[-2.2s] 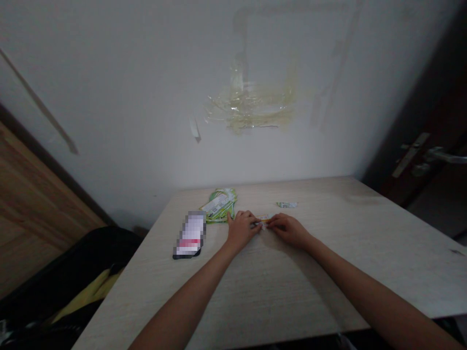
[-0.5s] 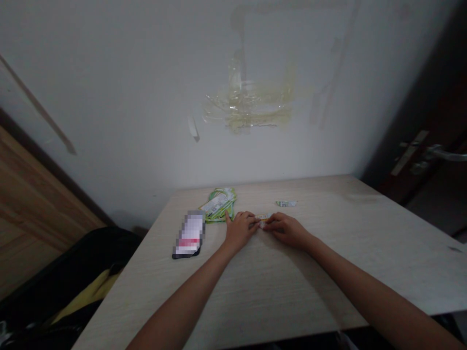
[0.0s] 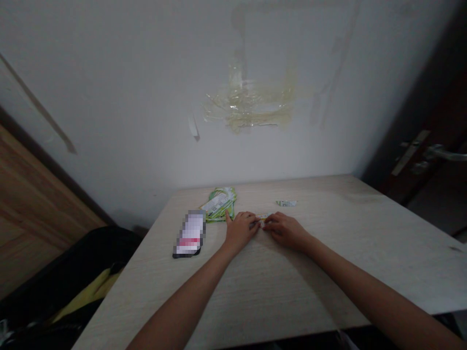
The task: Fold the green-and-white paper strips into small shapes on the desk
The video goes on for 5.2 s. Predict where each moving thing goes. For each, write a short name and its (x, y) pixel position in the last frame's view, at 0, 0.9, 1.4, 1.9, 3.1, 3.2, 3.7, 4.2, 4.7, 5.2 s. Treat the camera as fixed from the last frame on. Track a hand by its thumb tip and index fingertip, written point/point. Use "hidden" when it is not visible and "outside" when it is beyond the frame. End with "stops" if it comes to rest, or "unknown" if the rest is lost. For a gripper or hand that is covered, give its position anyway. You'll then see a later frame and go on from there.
left hand: (260, 223)/(261, 221) (259, 224)/(261, 221) (259, 224)/(260, 220) (260, 223)/(261, 220) (261, 224)/(260, 221) (261, 224)/(260, 220) (256, 221)/(259, 220) (250, 218)/(259, 219) (246, 219)/(257, 212) (251, 222)/(257, 220)

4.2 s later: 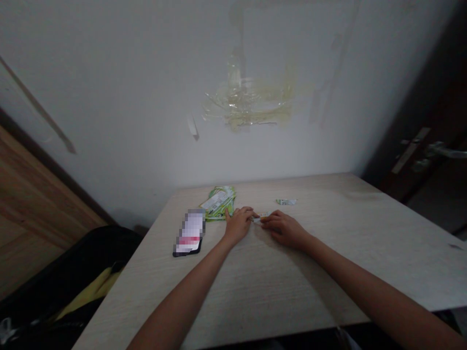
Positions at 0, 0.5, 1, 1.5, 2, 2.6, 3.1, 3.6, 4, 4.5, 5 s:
left hand: (249, 217)/(259, 217) (246, 217)/(257, 211) (251, 221)/(257, 218) (260, 230)/(262, 223) stops
right hand: (273, 232)/(260, 229) (273, 232)/(260, 229) (275, 227)/(265, 224) (271, 221)/(267, 218) (270, 217)/(270, 216) (270, 220)/(267, 215) (268, 229)/(265, 215) (268, 230)/(265, 215) (269, 221)/(266, 213) (269, 230)/(265, 215) (272, 224)/(270, 223)

